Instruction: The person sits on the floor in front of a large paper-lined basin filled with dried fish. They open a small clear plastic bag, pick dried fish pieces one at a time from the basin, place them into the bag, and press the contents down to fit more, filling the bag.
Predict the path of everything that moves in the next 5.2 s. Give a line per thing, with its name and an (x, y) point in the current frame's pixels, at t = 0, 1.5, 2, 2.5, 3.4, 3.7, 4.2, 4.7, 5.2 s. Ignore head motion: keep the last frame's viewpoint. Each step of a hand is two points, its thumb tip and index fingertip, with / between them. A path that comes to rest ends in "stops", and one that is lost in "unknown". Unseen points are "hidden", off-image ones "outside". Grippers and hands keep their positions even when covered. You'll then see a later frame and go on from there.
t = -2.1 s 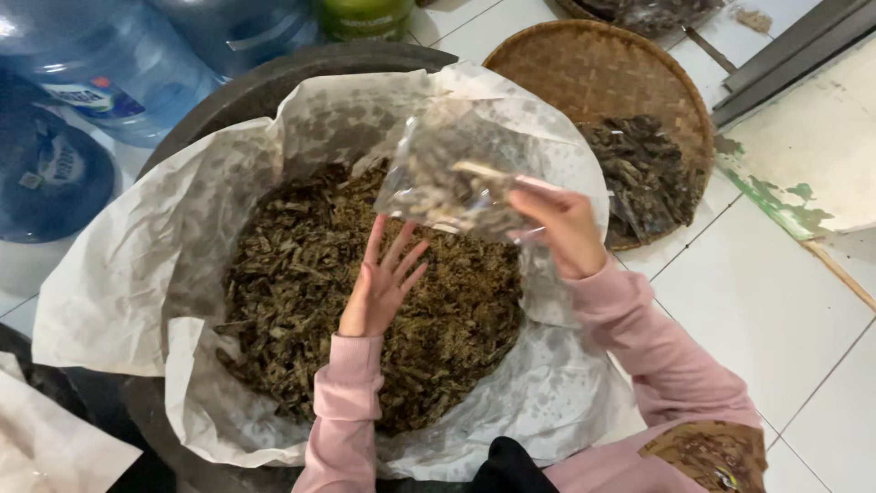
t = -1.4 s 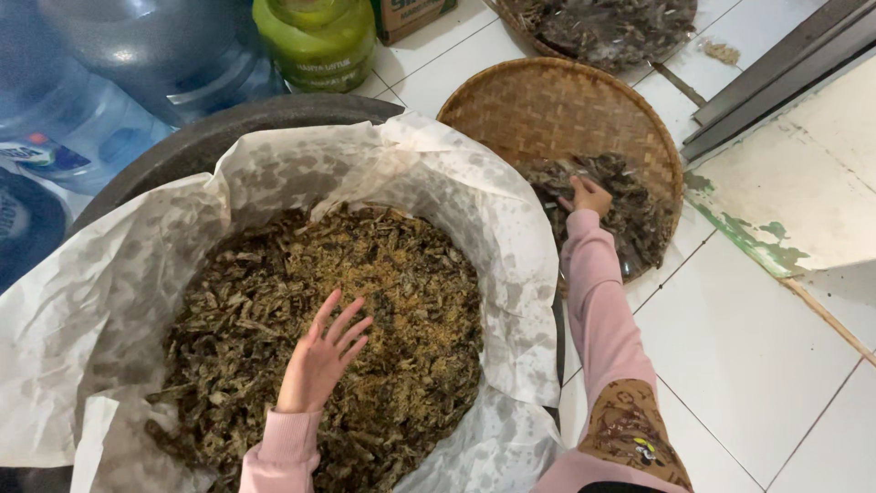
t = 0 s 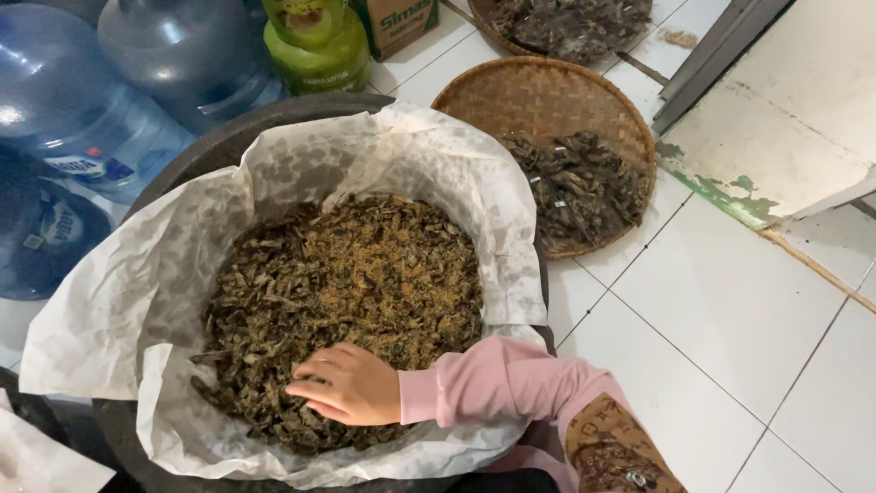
small clear plastic bag with white sticker: hidden hidden (261, 392) (364, 301) (293, 304) (289, 279) (283, 306) (333, 314) (342, 305)
left hand: (155, 461)/(138, 446) (148, 492)/(144, 481) (211, 426)/(208, 413) (345, 285)/(347, 283) (314, 306)/(310, 294) (328, 315)/(331, 296) (195, 337)/(215, 268) (256, 305)/(284, 258) (318, 307)/(303, 252)
right hand: (302, 409)/(286, 387) (339, 374)/(339, 365) (342, 284)/(332, 281) (375, 265)/(366, 257) (364, 315)/(335, 306) (360, 319)/(335, 314) (340, 352)/(298, 355) (343, 342)/(304, 311) (337, 337)/(313, 296)

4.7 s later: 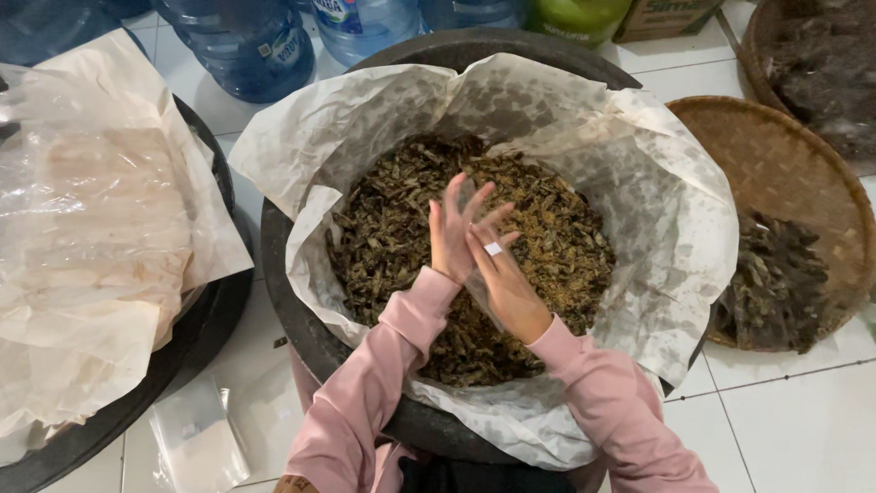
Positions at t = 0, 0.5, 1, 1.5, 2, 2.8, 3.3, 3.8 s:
small clear plastic bag with white sticker: (482, 246) (505, 245) (511, 253) (457, 228) (393, 207) (363, 204) (359, 198) (355, 198)
left hand: (427, 200)/(461, 172) (494, 235)/(488, 177) (493, 226)/(486, 191) (420, 186)/(438, 167) (344, 179)/(365, 149) (313, 182)/(339, 158) (312, 181)/(338, 162) (309, 181)/(334, 163)
right hand: (477, 276)/(468, 230) (483, 269)/(490, 222) (482, 269)/(479, 244) (562, 241)/(538, 236) (475, 247)/(473, 238) (406, 200)/(407, 192) (407, 182)/(405, 170) (398, 225)/(396, 216)

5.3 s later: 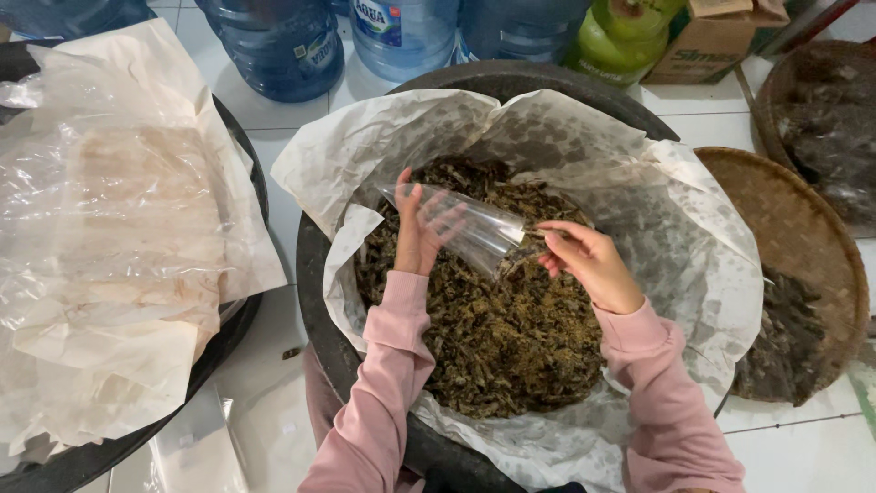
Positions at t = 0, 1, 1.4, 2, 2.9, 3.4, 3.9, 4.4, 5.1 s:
small clear plastic bag with white sticker: (458, 226) (466, 240) (481, 255) (479, 241) (482, 259) (485, 234) (491, 236) (429, 230) (436, 231)
thin dried fish piece: (534, 234) (483, 252) (461, 243) hidden hidden hidden hidden hidden hidden
small dried fish piece: hidden hidden hidden hidden (512, 158) (527, 231) (486, 239) hidden hidden
left hand: (418, 188)/(408, 171) (440, 201)/(436, 193) (461, 212)/(447, 202) (433, 225)/(457, 229) (434, 240)/(456, 248) (426, 216)/(450, 211) (433, 212)/(459, 205) (383, 209)/(411, 191) (388, 212)/(418, 198)
right hand: (554, 238)/(539, 228) (520, 279)/(511, 262) (491, 282)/(472, 256) (522, 167)/(515, 161) (506, 154)/(513, 150) (545, 239)/(554, 226) (518, 266)/(511, 251) (542, 190)/(552, 188) (466, 229)/(477, 214)

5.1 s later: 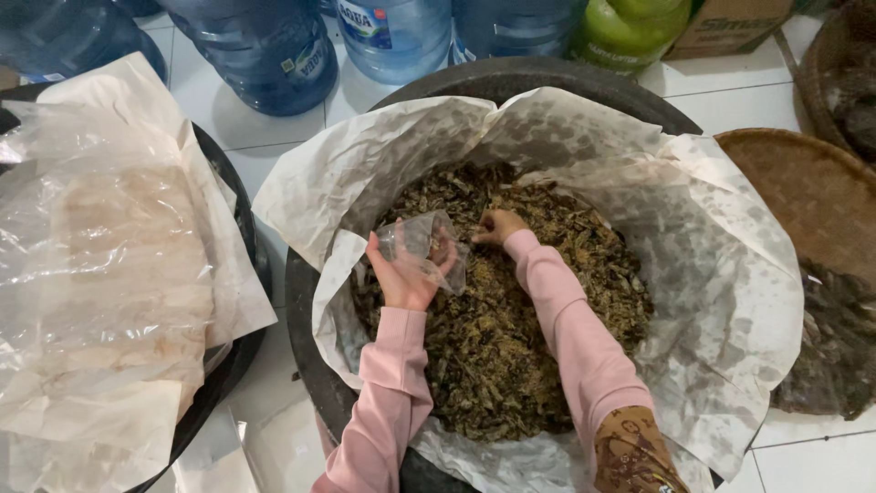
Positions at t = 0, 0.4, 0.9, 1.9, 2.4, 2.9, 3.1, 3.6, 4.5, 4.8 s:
small clear plastic bag with white sticker: (424, 249) (428, 245) (423, 241) (426, 233) (431, 227) (457, 229) (455, 229) (465, 244) (472, 249) (481, 255)
bent dried fish piece: hidden hidden hidden hidden hidden (533, 221) (529, 233) (531, 273) (513, 279) (515, 283)
left hand: (370, 235)/(405, 215) (370, 241)/(399, 231) (371, 250)/(398, 245) (374, 241)/(399, 238) (372, 233)/(402, 230) (387, 227)/(417, 212) (389, 231)/(411, 222) (399, 227)/(406, 206) (413, 228)/(418, 201) (422, 224)/(427, 197)
right hand: (463, 240)/(475, 222) (467, 198)/(474, 160) (474, 199)/(473, 181) (491, 205)/(488, 190) (517, 226)/(515, 214) (558, 253)/(569, 230) (548, 265)/(557, 245) (542, 294)/(540, 273) (530, 296)/(525, 279) (547, 292)/(535, 277)

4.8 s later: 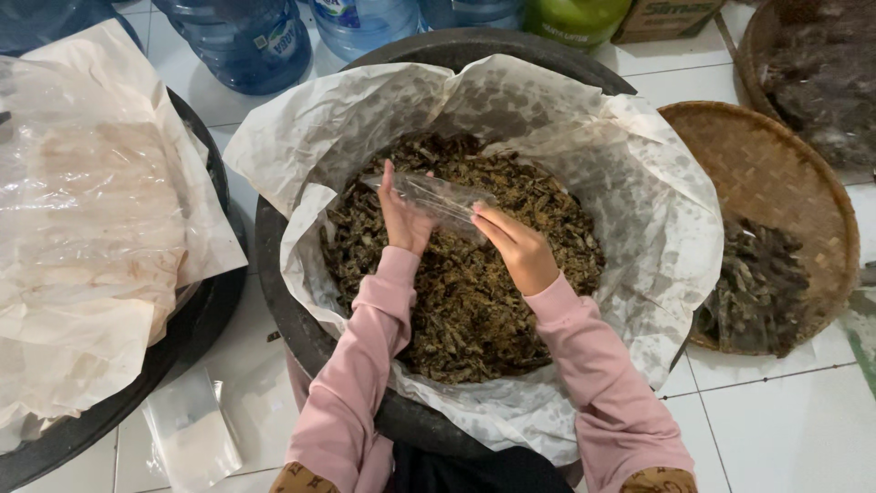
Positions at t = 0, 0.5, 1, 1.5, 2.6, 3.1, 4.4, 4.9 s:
small clear plastic bag with white sticker: (435, 203) (457, 202) (454, 206) (457, 207) (462, 203) (472, 213) (398, 187) (396, 187)
bent dried fish piece: (463, 222) (474, 222) (467, 221) (473, 223) (471, 220) (447, 210) hidden hidden
left hand: (382, 177)/(389, 158) (402, 173)/(430, 171) (402, 172)/(405, 153) (404, 171)/(410, 151) (403, 171)/(410, 153) (423, 175)/(437, 160) (344, 183)/(373, 164) (341, 183)/(370, 164)
right hand: (492, 230)/(479, 214) (490, 236)/(490, 214) (480, 241)/(485, 220) (482, 235)/(492, 216) (486, 243)/(492, 225) (472, 248)/(459, 215) (523, 222)/(517, 212) (449, 195)/(439, 180)

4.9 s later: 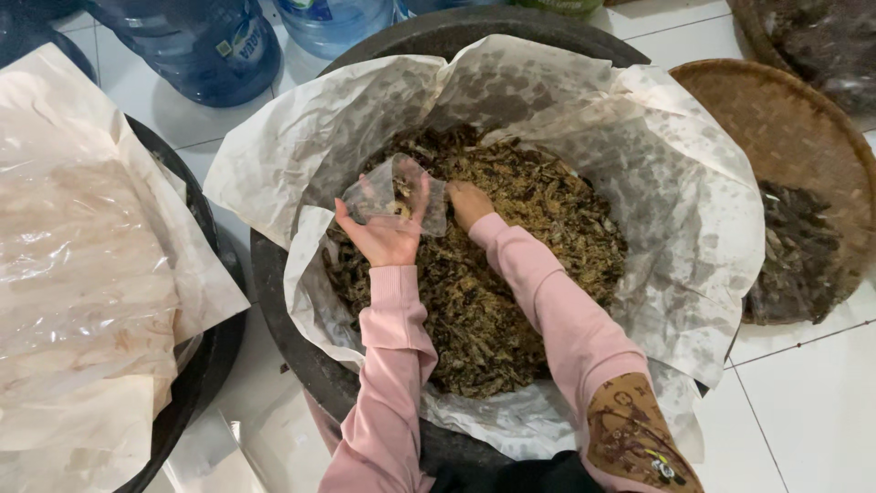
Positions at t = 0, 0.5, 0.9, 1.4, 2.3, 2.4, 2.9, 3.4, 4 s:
small clear plastic bag with white sticker: (397, 196) (403, 196) (405, 194) (405, 194) (423, 194) (418, 191) (425, 193) (433, 202) (439, 205)
long dried fish piece: hidden hidden hidden (473, 192) (471, 190) (479, 186) (477, 206) (470, 222) (443, 212)
left hand: (337, 199)/(365, 172) (343, 198)/(369, 173) (344, 198)/(370, 172) (345, 199)/(373, 174) (353, 193)/(375, 165) (353, 192)/(375, 166) (357, 193)/(383, 166) (363, 183)/(384, 154) (374, 176)/(395, 141)
right hand: (453, 194)/(440, 179) (443, 203)/(449, 187) (460, 236)/(455, 216) (471, 187)/(462, 180) (501, 194)/(496, 172) (509, 190)/(507, 170) (518, 207)/(519, 188) (506, 236)/(486, 218) (476, 220)/(467, 194)

